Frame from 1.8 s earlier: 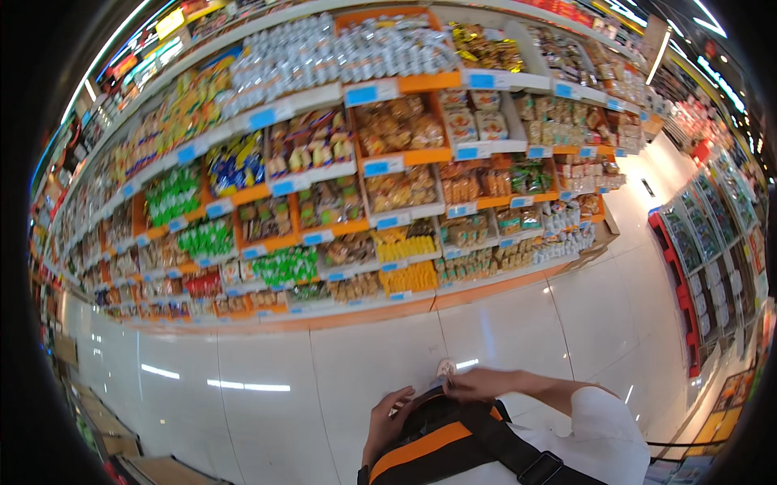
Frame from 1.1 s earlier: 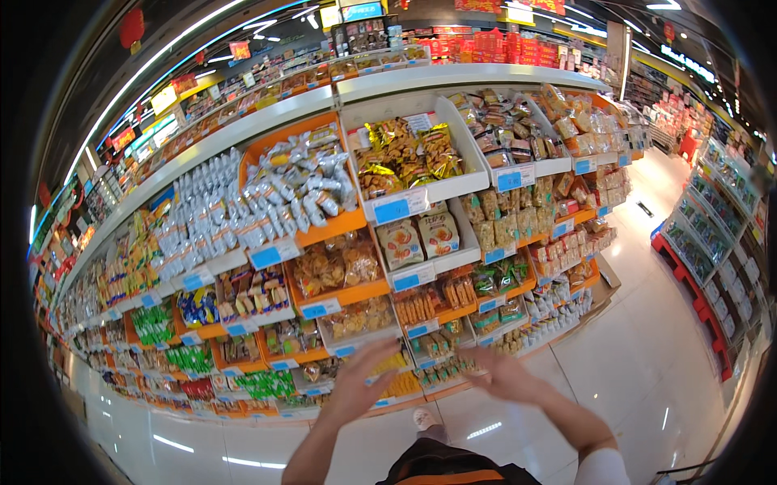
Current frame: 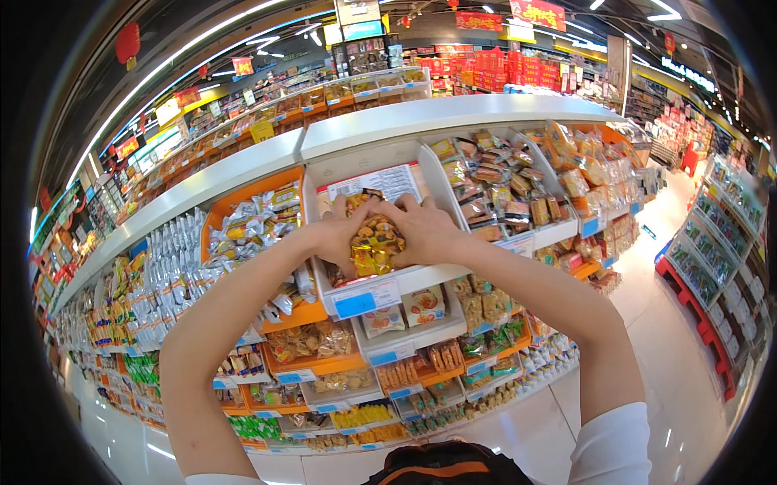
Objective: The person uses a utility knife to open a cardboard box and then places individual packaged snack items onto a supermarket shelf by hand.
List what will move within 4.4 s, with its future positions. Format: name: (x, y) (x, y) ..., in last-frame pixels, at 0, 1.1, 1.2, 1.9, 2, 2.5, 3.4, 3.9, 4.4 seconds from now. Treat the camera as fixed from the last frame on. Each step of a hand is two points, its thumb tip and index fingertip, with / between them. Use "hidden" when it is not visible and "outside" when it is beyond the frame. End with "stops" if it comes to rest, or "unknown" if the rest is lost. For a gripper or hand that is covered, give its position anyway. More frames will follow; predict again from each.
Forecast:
bunch of gold snack packets: (374, 236) (394, 218) (392, 208) (206, 447) (201, 479) outside (132, 360) hidden hidden
left hand: (349, 279)/(373, 194) (391, 231)/(372, 184) (393, 225)/(373, 172) (241, 467)/(175, 432) outside/(178, 469) unknown
right hand: (400, 260)/(375, 209) (385, 219)/(378, 187) (387, 211)/(381, 177) (246, 475)/(194, 430) outside/(190, 468) outside (137, 369)/(131, 349) (156, 363)/(156, 354) (158, 357)/(160, 348)

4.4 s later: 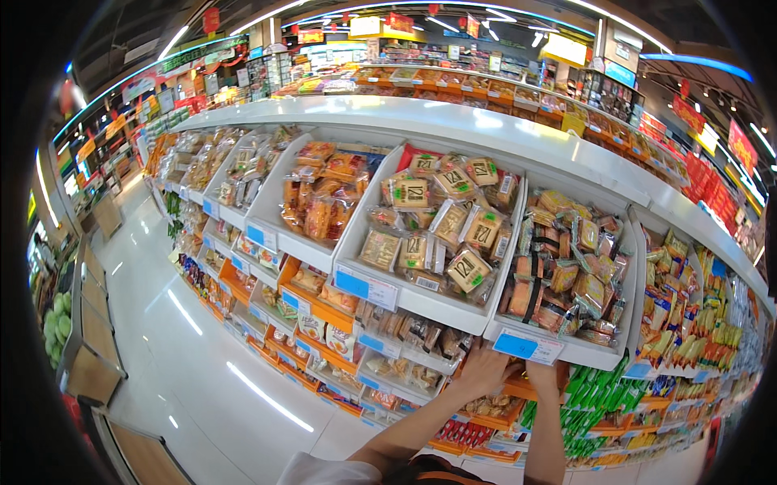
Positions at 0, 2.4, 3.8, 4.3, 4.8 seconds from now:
left hand: (513, 369)/(511, 343) outside unknown

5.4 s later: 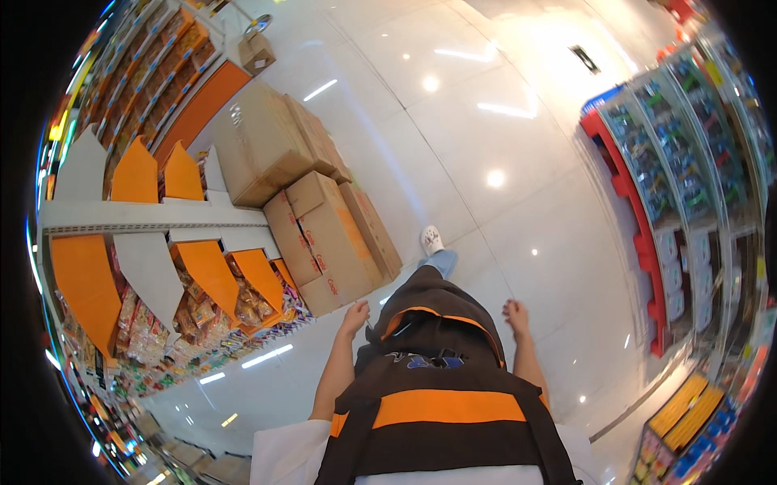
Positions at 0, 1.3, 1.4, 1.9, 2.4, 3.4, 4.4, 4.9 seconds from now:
left hand: (371, 304)/(370, 298) (483, 284)/(478, 283) (486, 285)/(480, 283) (475, 281)/(470, 279) stops
right hand: (510, 302)/(507, 301) (555, 165)/(552, 179) (564, 177)/(564, 195) (543, 211)/(532, 210) unknown

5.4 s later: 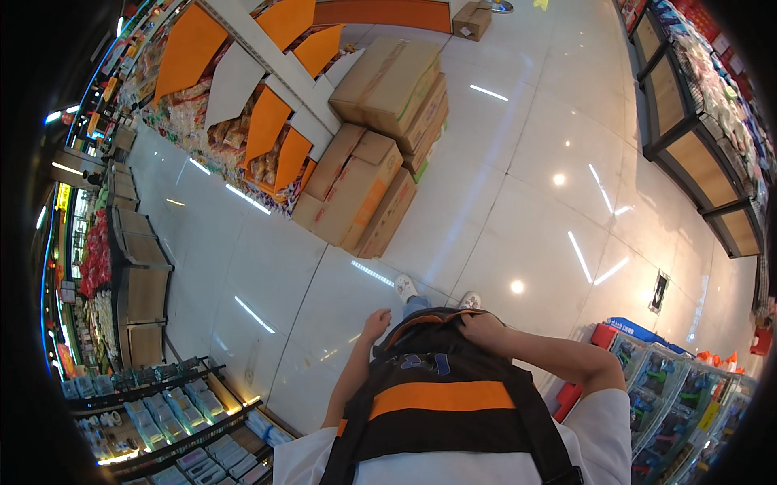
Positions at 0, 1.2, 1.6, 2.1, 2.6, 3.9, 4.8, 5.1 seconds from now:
yellow utility knife: hidden (464, 294) (474, 205) (452, 89) (449, 45) (473, 75) (379, 123) (374, 124)
large cardboard box of yellow snacks: (386, 85) (386, 85) (386, 85) (386, 85) (390, 86) (387, 116) (336, 180) (336, 180)
left hand: (388, 314)/(389, 310) (389, 312)/(389, 310) (394, 252)/(396, 255) (384, 171)/(386, 174) (342, 130)/(338, 138) (317, 154)/(320, 161) (322, 190)/(310, 181) (337, 136)/(339, 122)
right hand: (466, 329)/(462, 321) (464, 321)/(456, 298) (477, 227)/(467, 224) (461, 97)/(451, 105) (440, 54)/(443, 55) (462, 84)/(465, 89) (383, 122)/(385, 124) (379, 123)/(379, 125)

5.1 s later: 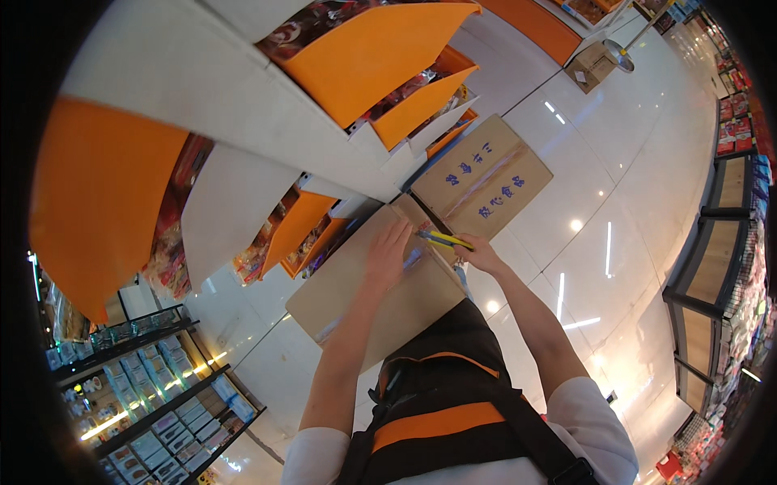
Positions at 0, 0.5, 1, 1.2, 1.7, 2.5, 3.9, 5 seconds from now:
yellow utility knife: (448, 240) (444, 236) (486, 255) (439, 268) (324, 346) (329, 340) (376, 308) (390, 284)
left hand: (396, 250)/(405, 228) (405, 237)/(410, 233) (391, 241)/(395, 232) (405, 286)/(405, 279) (320, 342)/(335, 349) (329, 341)/(336, 347) (373, 318)/(358, 322) (340, 326)/(340, 333)
right hand: (455, 248)/(452, 240) (455, 239)/(451, 229) (496, 266)/(492, 261) (454, 279)/(444, 263) (386, 335)/(379, 323) (387, 357)/(385, 345) (373, 309)/(376, 313) (389, 292)/(393, 293)

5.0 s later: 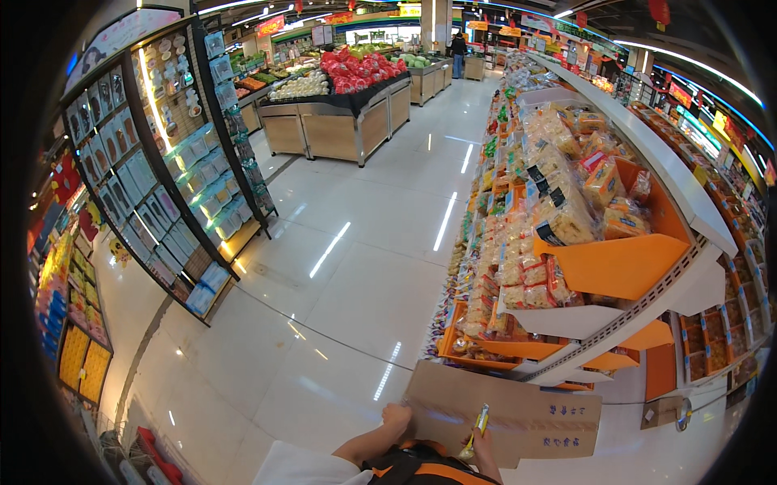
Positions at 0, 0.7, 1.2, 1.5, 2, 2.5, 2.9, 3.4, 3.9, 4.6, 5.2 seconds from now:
yellow utility knife: (481, 424) (444, 411) (427, 406) (429, 407) (608, 452) (515, 414) (506, 407) (466, 422) (467, 421) (520, 419) (538, 403)
left hand: (407, 406)/(393, 408) (416, 406)/(410, 408) (416, 408)/(408, 407) (415, 409)/(410, 409) (390, 430)/(394, 439) (424, 449)/(429, 446) (426, 447)/(429, 446) (429, 447)/(429, 448) (433, 450)/(432, 446) (403, 407)/(399, 390) (388, 401)/(389, 398)
right hand: (475, 427)/(472, 430) (451, 420)/(452, 411) (434, 411)/(435, 405) (439, 413)/(437, 407) (598, 450)/(602, 451) (507, 413)/(504, 415) (499, 407)/(505, 403) (475, 421)/(478, 415) (476, 424)/(477, 421) (515, 434)/(526, 423) (531, 419)/(543, 409)

